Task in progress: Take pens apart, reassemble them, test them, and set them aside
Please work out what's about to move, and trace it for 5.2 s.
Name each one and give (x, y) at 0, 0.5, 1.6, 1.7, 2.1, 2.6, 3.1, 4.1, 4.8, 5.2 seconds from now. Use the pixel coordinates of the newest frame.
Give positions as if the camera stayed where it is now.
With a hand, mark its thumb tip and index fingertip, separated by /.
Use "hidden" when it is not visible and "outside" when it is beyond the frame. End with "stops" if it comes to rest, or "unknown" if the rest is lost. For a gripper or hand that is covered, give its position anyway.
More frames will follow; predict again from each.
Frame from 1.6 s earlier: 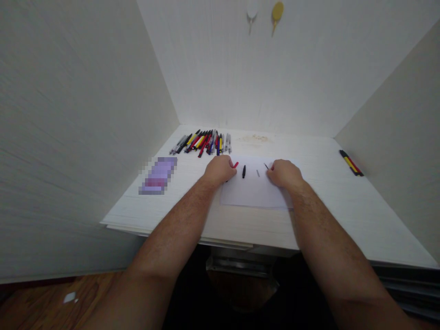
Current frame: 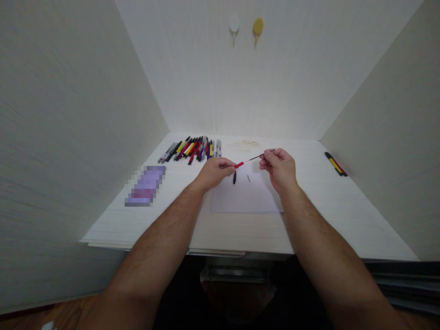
red pen barrel: (236, 166) (236, 167) (233, 177) stops
thin ink refill: (259, 157) (258, 157) (250, 163) stops
left hand: (236, 170)/(236, 168) (236, 171)/(236, 171) (238, 174)/(240, 176) (238, 174)/(240, 176) (238, 174)/(240, 177) (239, 174)/(239, 177) (238, 174)/(239, 176) stops
right hand: (265, 152)/(268, 156) (264, 152)/(267, 156) (251, 164)/(253, 164) (251, 164)/(252, 164) (250, 164)/(252, 165) (254, 161)/(255, 163) (251, 162)/(252, 164) stops

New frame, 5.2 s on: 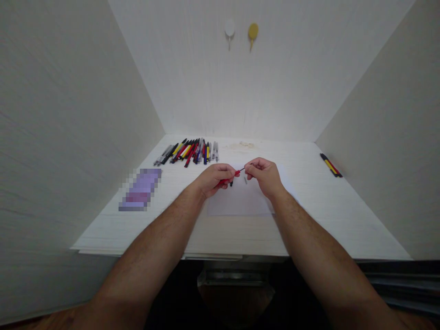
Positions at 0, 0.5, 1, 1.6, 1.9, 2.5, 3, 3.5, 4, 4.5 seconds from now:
thin ink refill: (245, 167) (246, 167) (246, 164) (236, 154) (236, 154) (236, 154) (237, 156) (243, 163) stops
small metal spring: (245, 182) (245, 182) (245, 182) hidden hidden hidden (250, 163) (248, 160) (246, 163) (253, 161)
left hand: (238, 175)/(234, 176) (238, 174)/(234, 175) (239, 173)/(238, 176) (231, 165)/(230, 167) (231, 165)/(230, 168) (232, 166)/(230, 167) (233, 166)/(232, 167) (238, 172)/(237, 173) stops
right hand: (245, 166)/(247, 168) (246, 166)/(247, 168) (245, 168)/(246, 169) (244, 179)/(248, 180) (247, 178)/(249, 180) (246, 178)/(247, 178) (253, 163)/(249, 162) (249, 162)/(249, 161) (247, 164)/(248, 162) (255, 158)/(257, 159)

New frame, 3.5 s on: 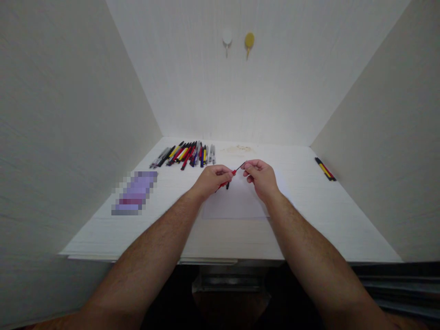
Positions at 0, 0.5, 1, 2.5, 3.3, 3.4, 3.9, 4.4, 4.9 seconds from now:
red pen barrel: (227, 181) (229, 180) (229, 176) (230, 176) (218, 177) (218, 177) (217, 178) (220, 178) (227, 184)
thin ink refill: (240, 167) (240, 169) (240, 166) (239, 170) (229, 158) (229, 158) (229, 158) (229, 157) (238, 163)
black pen grip and tip: (228, 185) (228, 185) (228, 185) (228, 185) (228, 185) (229, 182) (243, 179) (244, 170) (245, 166)
left hand: (235, 175)/(233, 176) (236, 177)/(235, 178) (234, 175)/(232, 176) (235, 177)/(233, 177) (225, 169)/(225, 170) (225, 169)/(225, 170) (226, 169)/(225, 170) (228, 168)/(226, 170) (235, 174)/(236, 177)
right hand: (246, 165)/(246, 164) (243, 168)/(245, 165) (251, 162)/(253, 163) (245, 165)/(246, 165) (236, 184)/(228, 181) (237, 185)/(227, 182) (236, 181)/(239, 177) (244, 172)/(242, 168) (245, 166)/(246, 166)

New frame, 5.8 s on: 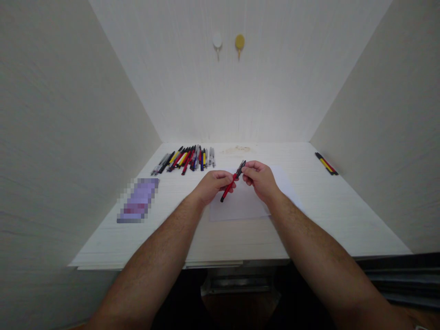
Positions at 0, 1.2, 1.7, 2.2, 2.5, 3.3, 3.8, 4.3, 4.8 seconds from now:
black pen grip and tip: (241, 169) (250, 166) (249, 173) (251, 172) (250, 172) (250, 173) (249, 173) (249, 173) (253, 169)

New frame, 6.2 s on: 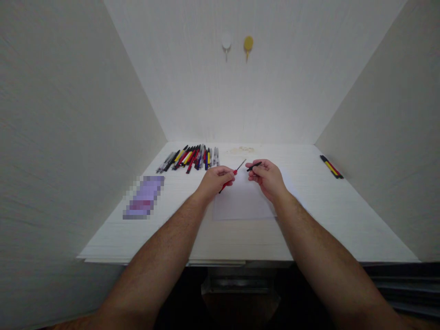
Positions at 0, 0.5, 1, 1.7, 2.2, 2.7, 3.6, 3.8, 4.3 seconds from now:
black pen grip and tip: (254, 167) (246, 170) (244, 171) (258, 162) (257, 163) (248, 169) (244, 172) stops
right hand: (252, 169)/(254, 164) (248, 168)/(249, 166) (245, 171)/(247, 169) (261, 160)/(264, 160) (260, 160)/(263, 161) (251, 167)/(251, 164) (247, 169)/(248, 168) (246, 169)/(250, 170) (247, 168)/(251, 171)

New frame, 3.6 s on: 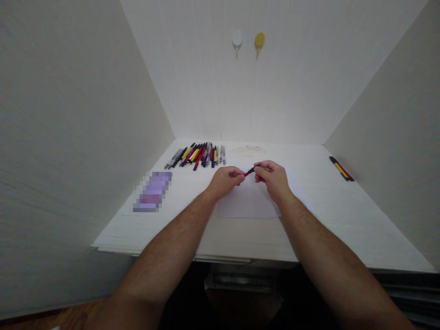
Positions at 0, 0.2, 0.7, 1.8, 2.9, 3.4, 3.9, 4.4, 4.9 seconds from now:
red pen barrel: (240, 177) (239, 177) (239, 177) (240, 177) (240, 179) (237, 187) (237, 187) (239, 185) (242, 164)
black pen grip and tip: (252, 171) (252, 172) (251, 169) (252, 170) (251, 170) (254, 171) (254, 170) (255, 168) (262, 161)
left hand: (246, 178)/(245, 177) (246, 178)/(245, 177) (245, 177)/(245, 177) (245, 177)/(244, 177) (245, 176)/(245, 178) (246, 179)/(249, 182) (247, 179)/(248, 181) (247, 177)/(250, 181) (239, 170)/(234, 165)
right hand: (255, 168)/(256, 166) (254, 168)/(258, 169) (254, 166)/(258, 170) (255, 166)/(259, 170) (255, 166)/(255, 165) (256, 167)/(253, 168) (255, 166)/(258, 172) (258, 167)/(255, 165) (265, 161)/(265, 161)

